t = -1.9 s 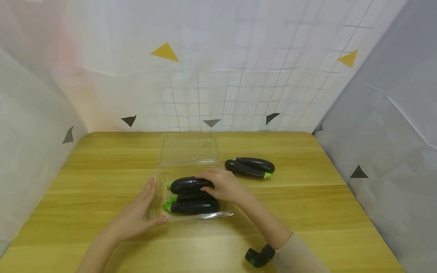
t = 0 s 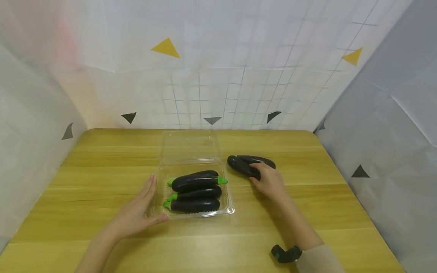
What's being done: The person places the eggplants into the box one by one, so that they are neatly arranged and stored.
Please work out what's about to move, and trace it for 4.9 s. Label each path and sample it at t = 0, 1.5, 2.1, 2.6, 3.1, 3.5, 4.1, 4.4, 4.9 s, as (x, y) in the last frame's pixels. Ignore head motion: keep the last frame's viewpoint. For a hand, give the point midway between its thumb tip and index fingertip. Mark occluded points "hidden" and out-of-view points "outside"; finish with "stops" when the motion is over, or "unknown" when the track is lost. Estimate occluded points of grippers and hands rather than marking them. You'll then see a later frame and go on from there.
dark purple eggplant with green stem: (246, 168) (213, 166) (203, 166) (198, 168) stops
right hand: (254, 172) (225, 169) (214, 167) (209, 168) (209, 168) (213, 166) (217, 167) (222, 166) (222, 167)

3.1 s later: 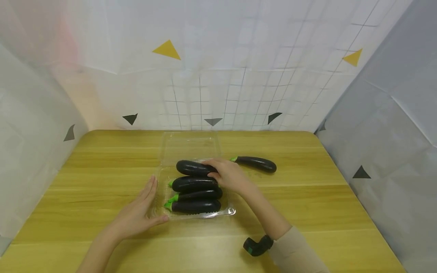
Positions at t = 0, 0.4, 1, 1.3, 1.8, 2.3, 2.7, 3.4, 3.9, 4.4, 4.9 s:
right hand: (210, 169) (214, 167) (218, 168) (223, 166) (223, 168) (215, 174) (212, 174) (237, 168) (251, 165) (259, 162) (262, 163)

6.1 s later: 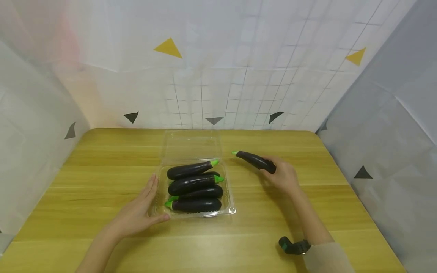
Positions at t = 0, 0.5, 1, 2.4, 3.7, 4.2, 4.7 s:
dark purple eggplant with green stem: (256, 160) (248, 155) (231, 160) (200, 195) stops
right hand: (267, 165) (260, 160) (245, 166) (213, 194) (222, 185) (229, 173) (232, 161)

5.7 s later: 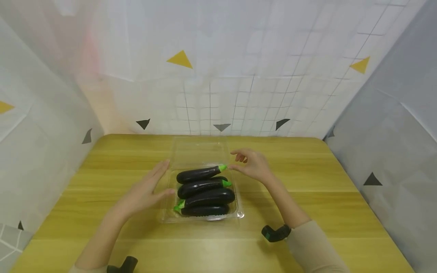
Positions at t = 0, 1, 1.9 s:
left hand: (177, 175) (175, 161) (176, 160)

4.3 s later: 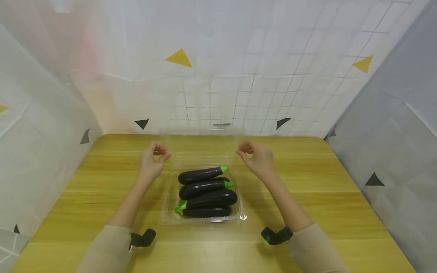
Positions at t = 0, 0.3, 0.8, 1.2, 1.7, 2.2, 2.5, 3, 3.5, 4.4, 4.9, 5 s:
clear plastic clamshell box: (203, 181) (204, 181) (204, 181) (203, 182) (203, 182) (203, 182) (203, 183) (203, 186) (204, 189) stops
left hand: (172, 153) (170, 148) (169, 149) (169, 150) (167, 147) (165, 150) (166, 152) (166, 165) (166, 195) (169, 220) stops
right hand: (243, 150) (244, 151) (244, 152) (247, 147) (248, 148) (247, 148) (248, 150) (249, 162) (248, 186) (249, 213) stops

